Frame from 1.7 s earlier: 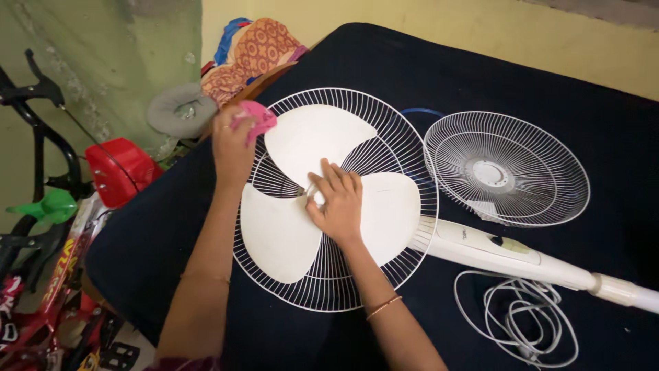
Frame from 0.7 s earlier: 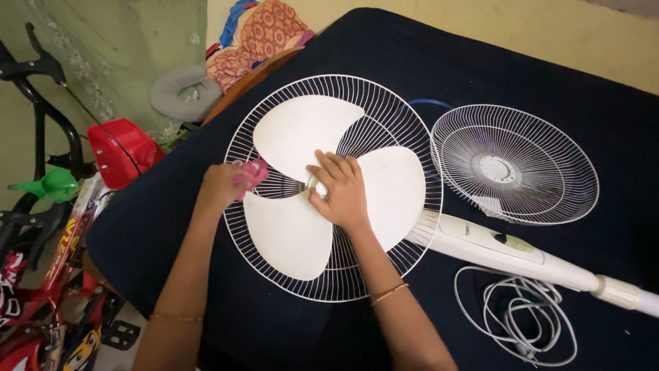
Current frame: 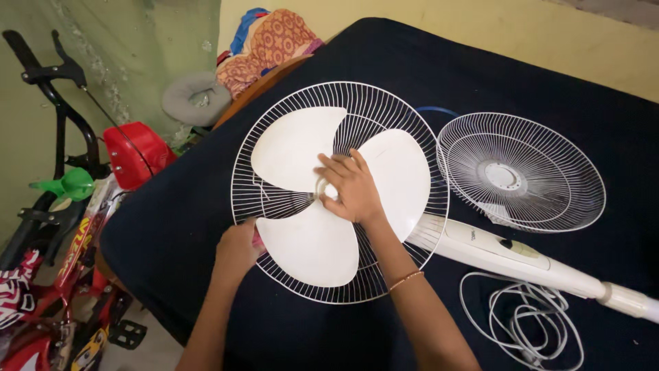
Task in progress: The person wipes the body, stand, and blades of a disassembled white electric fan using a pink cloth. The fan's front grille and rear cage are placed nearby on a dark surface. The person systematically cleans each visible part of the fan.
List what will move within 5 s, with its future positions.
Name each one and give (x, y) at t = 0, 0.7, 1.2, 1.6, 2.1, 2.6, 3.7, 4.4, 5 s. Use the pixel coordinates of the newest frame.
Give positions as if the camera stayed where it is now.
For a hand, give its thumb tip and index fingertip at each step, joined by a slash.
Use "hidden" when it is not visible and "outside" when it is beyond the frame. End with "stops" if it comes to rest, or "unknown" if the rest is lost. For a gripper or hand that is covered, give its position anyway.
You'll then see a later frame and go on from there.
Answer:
pink cloth: (257, 240) (317, 157) (269, 123) (303, 114) (362, 116) (287, 123) (256, 225) (281, 266) (322, 250)
left hand: (264, 244)/(258, 225) (300, 174)/(310, 158) (261, 139)/(269, 132) (297, 131)/(304, 123) (345, 132)/(356, 123) (277, 144)/(285, 132) (262, 246)/(262, 235) (275, 280)/(275, 267) (310, 258)/(309, 250)
right hand: (322, 198)/(318, 170) (317, 199)/(319, 176) (316, 190)/(316, 171) (315, 191)/(316, 169) (315, 190)/(323, 173) (313, 190)/(317, 169) (319, 188)/(330, 166) (317, 189)/(331, 163) (317, 259)/(327, 228)

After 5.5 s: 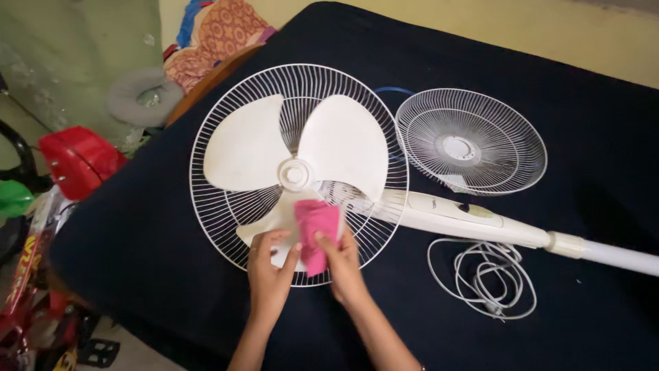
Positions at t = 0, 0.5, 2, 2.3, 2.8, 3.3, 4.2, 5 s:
pink cloth: (317, 232) (334, 217) (300, 179) (299, 178) (291, 193) (297, 222) (352, 184) (297, 173)
left hand: (294, 246)/(286, 236) (309, 185)/(284, 153) (307, 220)/(287, 195) (313, 231)/(305, 204) (337, 238)/(323, 211) (315, 241)/(314, 224) (314, 190)/(291, 157) (313, 190)/(281, 164)
right hand: (317, 232)/(319, 215) (331, 217)/(336, 200) (306, 193)/(310, 173) (307, 199)/(311, 170) (301, 207)/(301, 184) (305, 226)/(296, 207) (355, 193)/(361, 173) (302, 176)/(297, 163)

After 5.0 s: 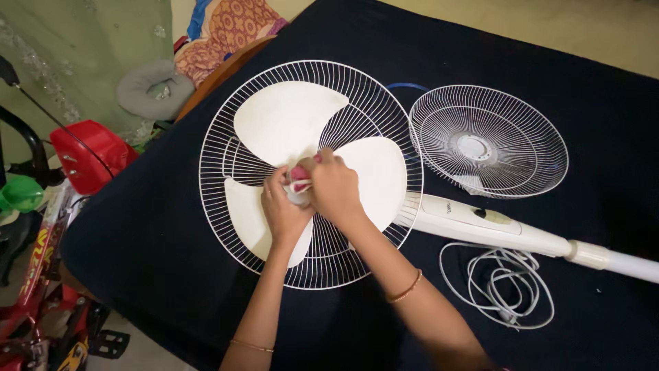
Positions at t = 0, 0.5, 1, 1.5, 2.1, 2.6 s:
pink cloth: (302, 178) (316, 203) (387, 145) (364, 169) (327, 253) (395, 167)
left hand: (318, 195)/(284, 167) (317, 196)/(289, 172) (334, 194)/(329, 167) (326, 182)/(331, 164) (327, 180)/(334, 165) (336, 185)/(333, 165)
right hand: (307, 182)/(302, 168) (323, 216)/(314, 189) (387, 161)/(401, 136) (361, 181)/(363, 169) (327, 249)/(330, 239) (395, 175)/(407, 164)

